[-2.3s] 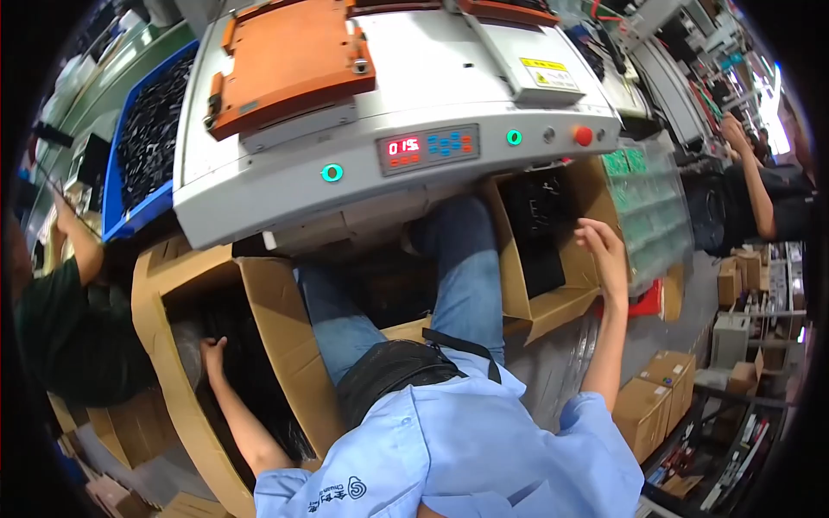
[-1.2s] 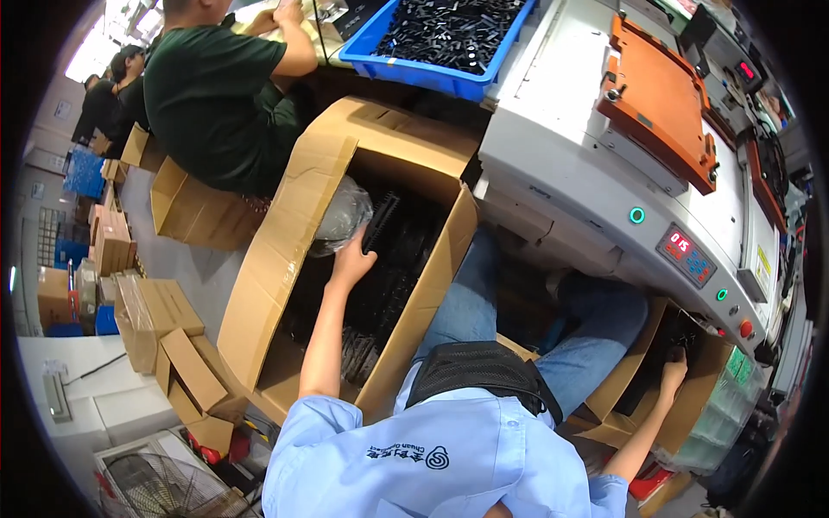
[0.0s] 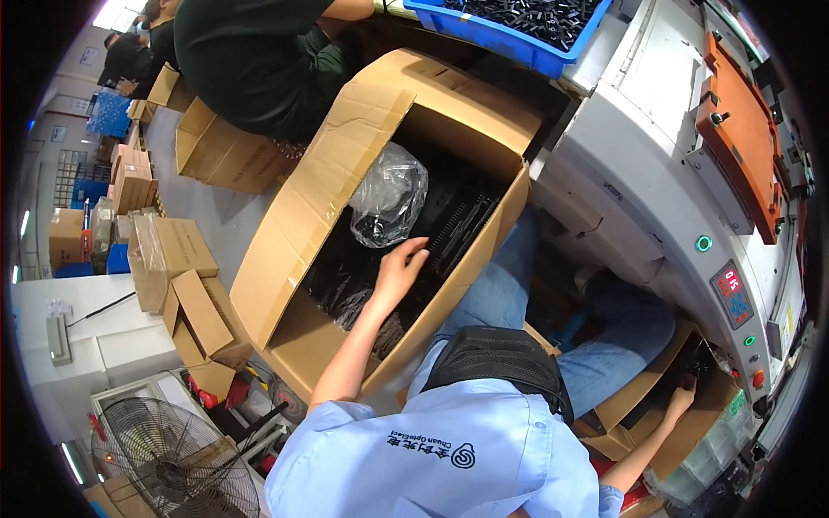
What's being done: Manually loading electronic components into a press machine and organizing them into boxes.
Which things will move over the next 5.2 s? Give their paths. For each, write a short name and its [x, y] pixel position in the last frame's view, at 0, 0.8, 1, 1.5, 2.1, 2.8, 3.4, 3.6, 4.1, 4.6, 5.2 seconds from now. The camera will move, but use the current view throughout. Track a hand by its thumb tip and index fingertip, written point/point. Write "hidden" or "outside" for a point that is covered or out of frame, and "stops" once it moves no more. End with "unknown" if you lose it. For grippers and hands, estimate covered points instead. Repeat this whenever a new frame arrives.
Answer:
clear plastic bag: [387, 194] [381, 161] [362, 172] [336, 347] [359, 335] [380, 333] stops
black ribbed plastic housing: hidden hidden hidden hidden hidden [334, 229] [379, 241] [540, 281] [597, 317] [590, 315] [585, 304]
small black plastic clip: hidden hidden hidden hidden hidden hidden [660, 382] [668, 363] [635, 315] [622, 319] [601, 321]
left hand: [424, 252]/[423, 238] [375, 183]/[355, 159] [332, 181]/[318, 170] [323, 343]/[319, 345] [346, 348]/[344, 354] [326, 261]/[317, 233] [356, 273]/[343, 254] [503, 268]/[496, 239] [588, 296]/[587, 287] [581, 296]/[579, 287] [573, 304]/[581, 271]
right hand: [684, 379]/[686, 375] [681, 385]/[683, 380] [684, 376]/[686, 371] [683, 374]/[686, 369] [682, 369]/[684, 364] [699, 379]/[699, 376] [674, 379]/[679, 364] [666, 368]/[670, 359] [634, 327]/[644, 324] [618, 324]/[634, 320] [627, 343]/[631, 330]

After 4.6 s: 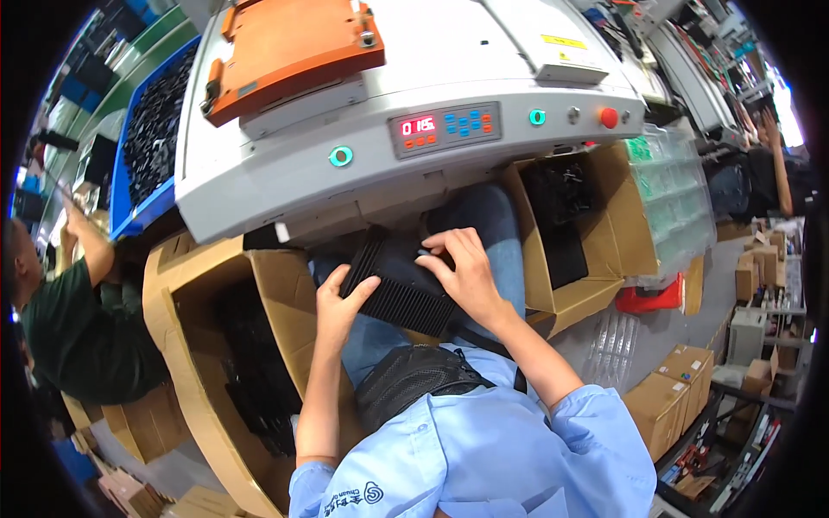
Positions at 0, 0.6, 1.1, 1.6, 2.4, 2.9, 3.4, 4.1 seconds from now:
black ribbed plastic housing: [402, 281] [397, 275] [377, 270] [381, 271] [384, 269] [385, 270] [380, 268] [391, 268]
small black plastic clip: [425, 253] [428, 266] [403, 257] [406, 258] [415, 253] [414, 257] [408, 253] [421, 253]
left hand: [375, 281]/[370, 277] [382, 290]/[369, 260] [357, 280]/[351, 257] [362, 281]/[356, 258] [371, 279]/[368, 260] [368, 279]/[365, 257] [358, 275]/[353, 250] [372, 274]/[367, 253]
right hand: [428, 259]/[434, 241] [457, 257]/[453, 243] [575, 243]/[570, 227] [545, 251]/[558, 230] [525, 238]/[528, 229] [565, 247]/[571, 241] [550, 254]/[581, 234] [552, 254]/[572, 234]

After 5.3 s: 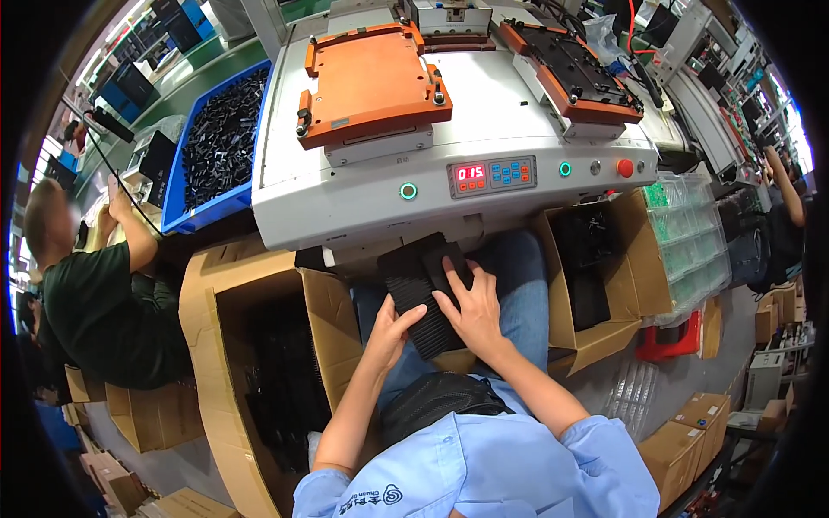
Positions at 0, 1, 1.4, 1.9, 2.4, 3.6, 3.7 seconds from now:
black ribbed plastic housing: [425, 294] [430, 320] [442, 312] [431, 209] [373, 60] [367, 74] [367, 74]
left hand: [424, 307]/[416, 285] [383, 285]/[426, 312] [428, 318]/[426, 295] [383, 313]/[410, 276] [401, 304]/[417, 276] [396, 298]/[410, 275] [395, 298]/[408, 276]
right hand: [440, 297]/[449, 264] [465, 339]/[454, 306] [469, 302]/[460, 299] [517, 191]/[512, 188] [412, 27]/[426, 43] [409, 23]/[430, 35] [410, 25]/[433, 38]

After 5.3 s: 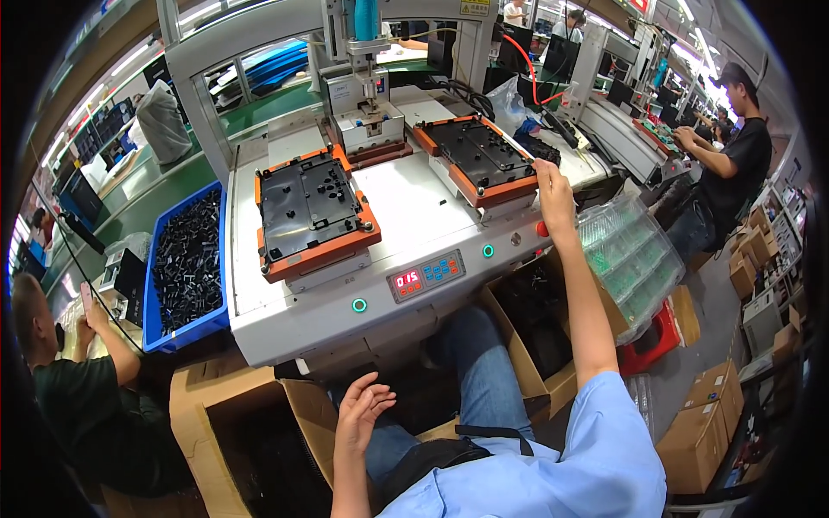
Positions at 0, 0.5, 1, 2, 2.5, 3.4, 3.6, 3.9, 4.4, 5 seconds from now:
right hand: [540, 162]/[538, 165] [541, 165]/[537, 162] [541, 166]/[538, 162] [482, 112]/[490, 115] [495, 117]/[506, 137] [504, 133]/[482, 152] [595, 186]/[583, 181] [618, 242]/[609, 233] [593, 310]/[586, 312] [553, 289]/[552, 285]

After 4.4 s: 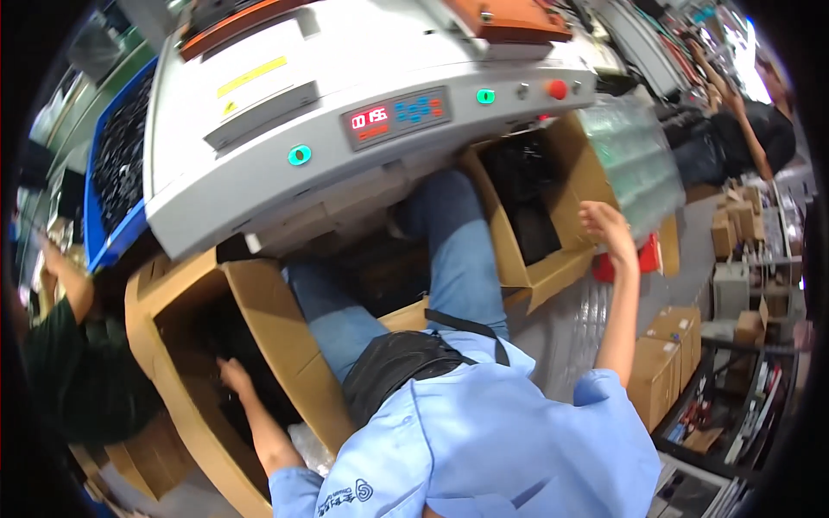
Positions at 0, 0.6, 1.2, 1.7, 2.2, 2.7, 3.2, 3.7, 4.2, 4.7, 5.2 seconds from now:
black ribbed plastic housing: hidden [252, 353] [376, 283] [273, 307] [297, 295] [301, 297] [327, 248] [360, 259] [363, 261] [367, 262] [364, 292]
small black plastic clip: hidden hidden [541, 167] [435, 218] [314, 259] [323, 266] [381, 249] [392, 252] [395, 249] hidden hidden
small black cover plate: hidden hidden hidden hidden hidden hidden [535, 235] [535, 235] [536, 223] [406, 251] hidden
left hand: [230, 357]/[218, 355] [212, 374]/[214, 368] [321, 266]/[326, 271] [331, 290]/[339, 297] [355, 291]/[367, 289] [346, 290]/[361, 290] [302, 265]/[323, 251] [348, 275]/[343, 254] [359, 279]/[338, 251] [370, 283]/[347, 253] [334, 275]/[344, 264]
right hand: [593, 207]/[584, 206] [550, 170]/[550, 166] [538, 168]/[546, 165] [447, 230]/[441, 216] [333, 267]/[326, 246] [337, 276]/[328, 253] [385, 253]/[387, 240] [519, 231]/[537, 211] [533, 236]/[541, 227] [418, 242]/[427, 218] [409, 317]/[382, 280]

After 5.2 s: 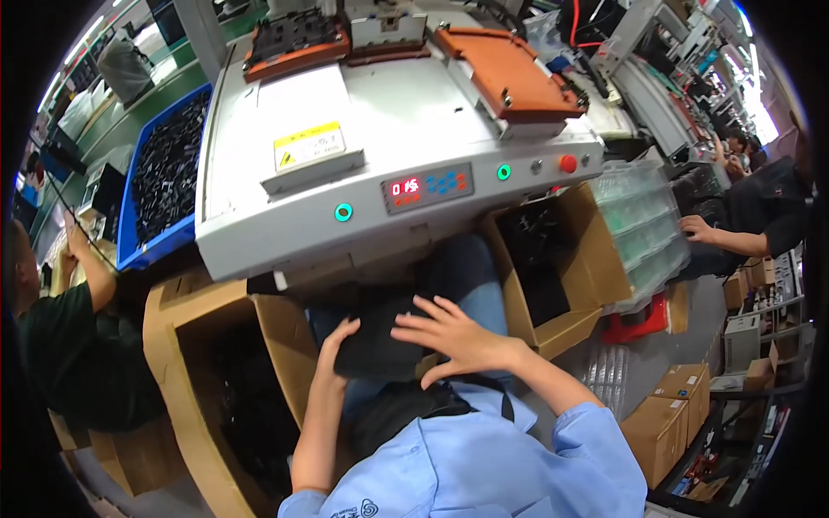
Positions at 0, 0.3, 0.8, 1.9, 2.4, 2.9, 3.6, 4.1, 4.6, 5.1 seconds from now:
black ribbed plastic housing: [382, 339] [430, 293] [526, 60] [488, 43] stops
left hand: [356, 320]/[365, 312] [355, 316]/[391, 341] [363, 319]/[385, 324] [358, 322]/[377, 321] [362, 320]/[380, 318] [359, 321]/[375, 317] [328, 321]/[337, 315] [253, 381]/[240, 378] [255, 373]/[250, 377] [249, 362]/[233, 359]
right hand: [423, 365]/[401, 329] [467, 283]/[472, 260] [546, 33]/[551, 48] [521, 29]/[530, 38] [572, 95]/[575, 100] [550, 140]/[566, 112] [531, 201]/[529, 192] [563, 217]/[570, 211] [565, 230]/[565, 227] [555, 231]/[559, 221]

